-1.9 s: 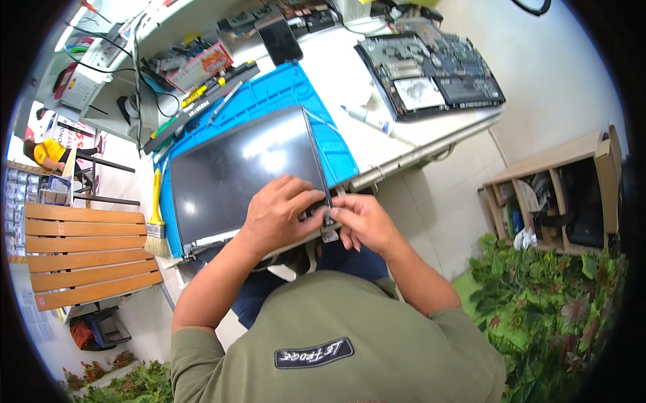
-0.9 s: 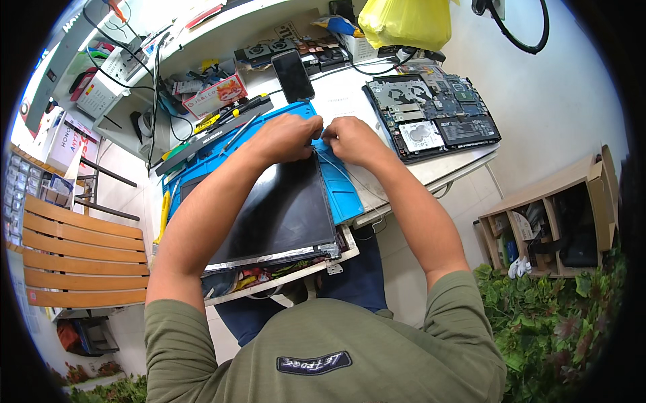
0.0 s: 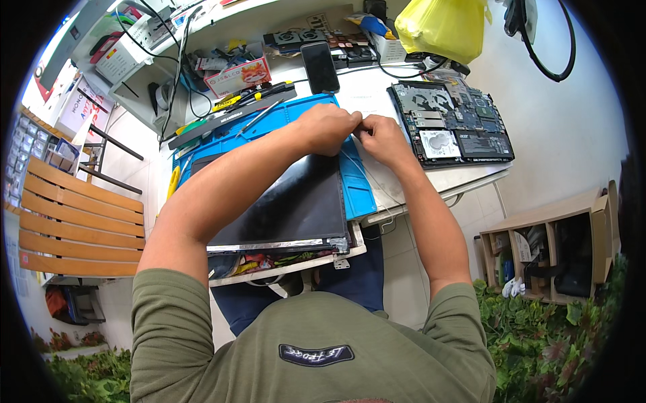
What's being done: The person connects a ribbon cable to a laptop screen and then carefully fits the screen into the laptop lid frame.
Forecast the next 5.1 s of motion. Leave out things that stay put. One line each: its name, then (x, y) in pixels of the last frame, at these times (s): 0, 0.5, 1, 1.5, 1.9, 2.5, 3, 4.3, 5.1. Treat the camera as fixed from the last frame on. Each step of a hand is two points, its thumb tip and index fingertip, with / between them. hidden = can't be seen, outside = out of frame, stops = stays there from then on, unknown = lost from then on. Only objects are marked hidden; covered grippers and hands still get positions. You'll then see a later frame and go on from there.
thin black ribbon cable: (358, 127) (355, 129) (354, 127) (347, 129) (344, 130) (338, 130) (323, 137) (330, 136) (325, 138)
left hand: (333, 139)/(347, 127) (330, 142)/(344, 123) (331, 141)/(342, 124) (329, 143)/(340, 125) (327, 144)/(337, 125) (326, 142)/(342, 123) (318, 143)/(328, 126) (315, 147)/(322, 140) (315, 146)/(320, 137)
right hand: (361, 131)/(360, 130) (344, 136)/(343, 134) (339, 140)/(339, 137) (338, 143)/(339, 138) (337, 145)/(338, 138) (337, 145)/(336, 139) (336, 144)/(335, 138) stops

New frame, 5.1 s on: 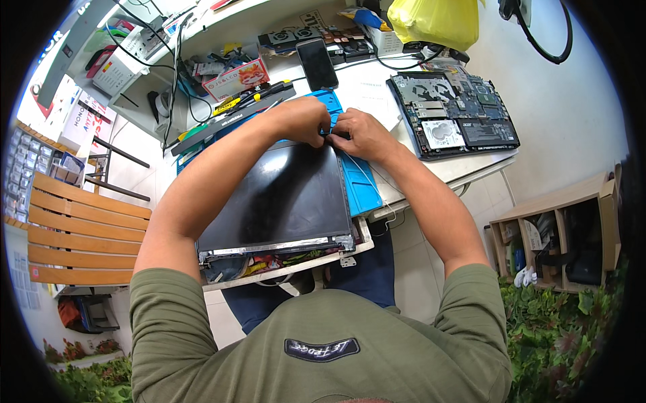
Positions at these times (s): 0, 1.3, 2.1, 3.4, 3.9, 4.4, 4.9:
thin black ribbon cable: (327, 135) (326, 138) (323, 137) (312, 139) (302, 142) (312, 137) (297, 143)
left hand: (316, 143)/(322, 134) (314, 146)/(317, 138) (309, 144)/(315, 137) (294, 148)/(301, 138) (286, 151)/(291, 140) stops
right hand: (333, 139)/(335, 136) (333, 139)/(336, 135) (331, 139)/(336, 136) (328, 140)/(329, 134) (314, 145)/(314, 137) (335, 136)/(327, 132) (305, 152)/(310, 140)

